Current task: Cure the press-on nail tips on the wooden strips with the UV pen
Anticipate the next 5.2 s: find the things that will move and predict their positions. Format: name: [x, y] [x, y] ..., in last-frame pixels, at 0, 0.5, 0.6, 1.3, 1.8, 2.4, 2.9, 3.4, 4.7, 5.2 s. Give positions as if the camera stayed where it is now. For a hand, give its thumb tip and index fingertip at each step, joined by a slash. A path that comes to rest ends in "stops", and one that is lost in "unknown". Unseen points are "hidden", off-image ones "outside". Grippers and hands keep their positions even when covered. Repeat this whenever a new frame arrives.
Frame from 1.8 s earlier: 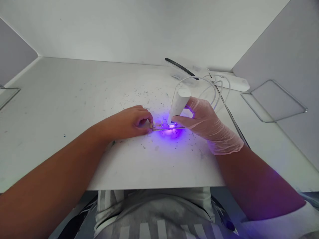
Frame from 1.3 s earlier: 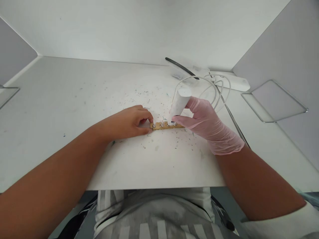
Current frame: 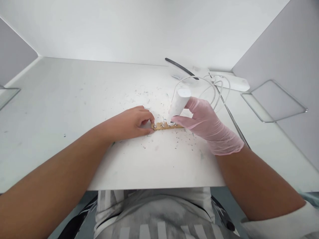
left hand: [151, 130]/[152, 127] [152, 130]/[153, 127] [153, 130]/[153, 127] [155, 130]/[155, 127] [155, 130]/[156, 127] [156, 130]/[156, 128] [156, 130]/[155, 128] [157, 130]/[154, 129] [154, 130]/[154, 128] [154, 130]/[154, 128]

